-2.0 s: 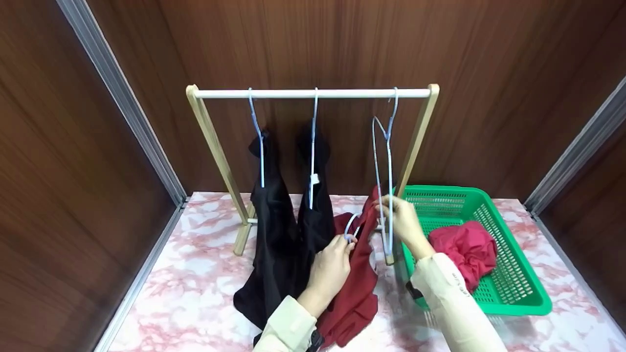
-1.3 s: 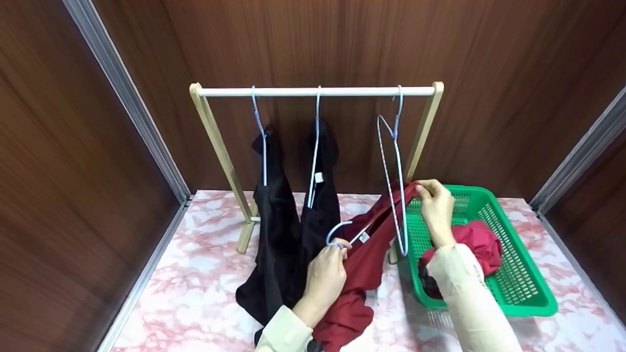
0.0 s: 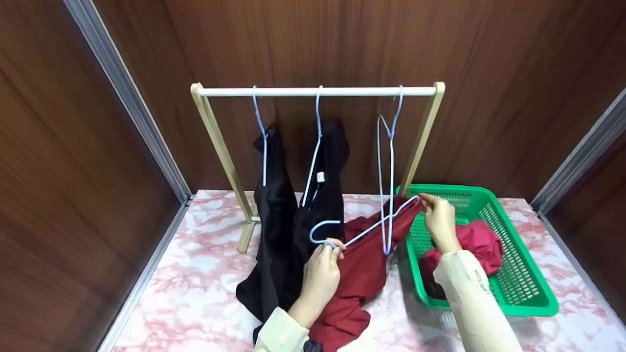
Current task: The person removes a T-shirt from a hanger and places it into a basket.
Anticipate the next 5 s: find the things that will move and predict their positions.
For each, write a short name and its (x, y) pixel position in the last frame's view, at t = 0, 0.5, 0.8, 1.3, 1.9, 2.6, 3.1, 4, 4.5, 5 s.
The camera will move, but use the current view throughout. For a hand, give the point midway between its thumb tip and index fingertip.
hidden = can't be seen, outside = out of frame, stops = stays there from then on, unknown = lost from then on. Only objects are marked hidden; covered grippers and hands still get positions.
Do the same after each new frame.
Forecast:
dark red T-shirt: (361, 272) (358, 277) (355, 279) (352, 276) (352, 289) (354, 288) (353, 288) (354, 290) (352, 293) (352, 297)
light blue wire hanger: (351, 246) (348, 246) (344, 235) (342, 212) (346, 208) (347, 209) (349, 207) (365, 199) (353, 197) (353, 201)
left hand: (347, 246) (342, 241) (339, 232) (340, 214) (345, 208) (344, 209) (357, 212) (370, 215) (359, 198) (359, 197)
right hand: (426, 194) (415, 210) (407, 210) (398, 219) (360, 247) (361, 254) (366, 254) (366, 261) (366, 271) (370, 294)

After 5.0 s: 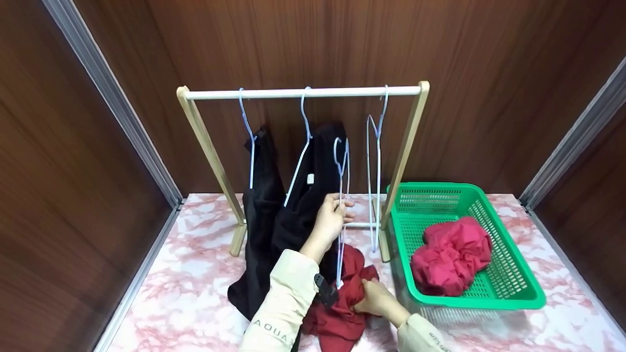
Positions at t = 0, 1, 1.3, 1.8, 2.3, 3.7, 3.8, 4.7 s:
dark red T-shirt: (345, 296) (361, 278) (379, 268) (414, 243) hidden (454, 234) (454, 234) (455, 240)
light blue wire hanger: (343, 200) (337, 197) (336, 195) (333, 192) (331, 190) (342, 162) (341, 160) (342, 155)
left hand: (349, 197) (338, 196) (336, 193) (334, 191) (332, 191) (341, 167) (340, 165) (340, 158)
right hand: (363, 293) (386, 244) (400, 230) (450, 206) unknown

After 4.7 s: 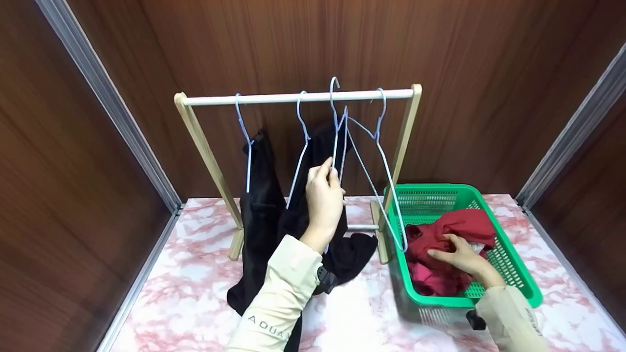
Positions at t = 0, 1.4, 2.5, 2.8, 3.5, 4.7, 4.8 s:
black T-shirt: (301, 223) (301, 223) (301, 223) (317, 227) (322, 227) stops
light blue wire hanger: (337, 157) (338, 168) (332, 179) stops
light blue wire hanger: (301, 158) (301, 158) (305, 157) (307, 158) (306, 156) (300, 191) (299, 195)
left hand: (336, 160) (338, 171) (306, 172) (312, 173) (309, 172) (306, 208) (306, 212)
right hand: (440, 241) (519, 252) stops

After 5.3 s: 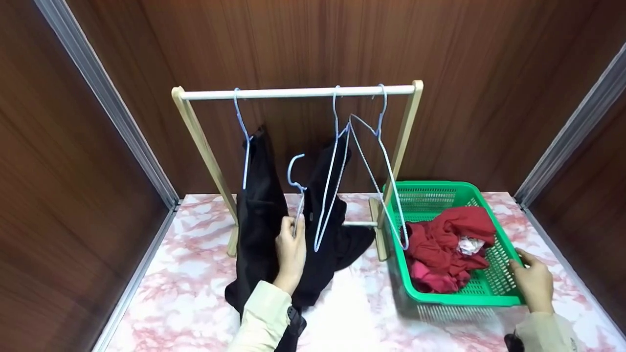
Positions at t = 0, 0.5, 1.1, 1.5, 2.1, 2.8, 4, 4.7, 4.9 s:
black T-shirt: (321, 235) (321, 239) (320, 240) (320, 242) (326, 247) (331, 252) stops
light blue wire hanger: (300, 204) (294, 211) (293, 212) (293, 214) (306, 222) (322, 236) (331, 232) stops
left hand: (306, 218) (298, 219) (297, 220) (298, 216) (310, 224) (326, 241) (340, 230) (332, 234) (331, 234)
right hand: (519, 251) (519, 251) (505, 245) (421, 242) (346, 228) (341, 219) (380, 196) (397, 198) (390, 199)

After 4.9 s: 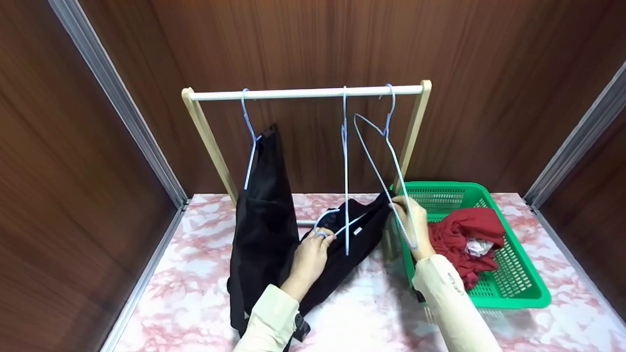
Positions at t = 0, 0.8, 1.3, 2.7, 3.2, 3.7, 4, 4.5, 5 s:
black T-shirt: (340, 254) (342, 253) (340, 252) (330, 252) (322, 256) (329, 264) (329, 265) (332, 271) (335, 271)
light blue wire hanger: (335, 236) (337, 241) (331, 238) (321, 220) (310, 211) (311, 206) (313, 209) (314, 210) (321, 209)
left hand: (338, 234) (337, 242) (331, 235) (313, 225) (308, 212) (316, 210) (315, 211) (314, 211) (319, 214)
right hand: (397, 200) (414, 203) (425, 206) (387, 224) (352, 230) (329, 235) (328, 240) (329, 254) (343, 244)

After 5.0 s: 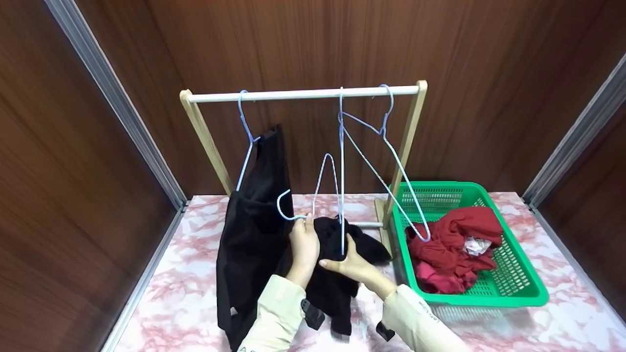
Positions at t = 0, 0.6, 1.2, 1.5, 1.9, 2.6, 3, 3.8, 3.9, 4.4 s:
black T-shirt: (334, 271) (335, 272) (340, 279) (339, 278) (341, 280) (341, 282) (343, 285) (393, 248) (397, 246) (422, 209)
light blue wire hanger: (319, 209) (322, 208) (316, 197) (314, 198) (307, 198) (303, 199) (308, 191) (307, 167) (306, 161) (308, 159)
left hand: (317, 214) (322, 218) (318, 203) (319, 203) (308, 191) (310, 188) (311, 182) (305, 163) (305, 159) (307, 151)
right hand: (341, 244) (345, 247) (347, 266) (350, 270) (353, 270) (354, 282) (354, 283) (402, 237) (408, 234) (432, 203)

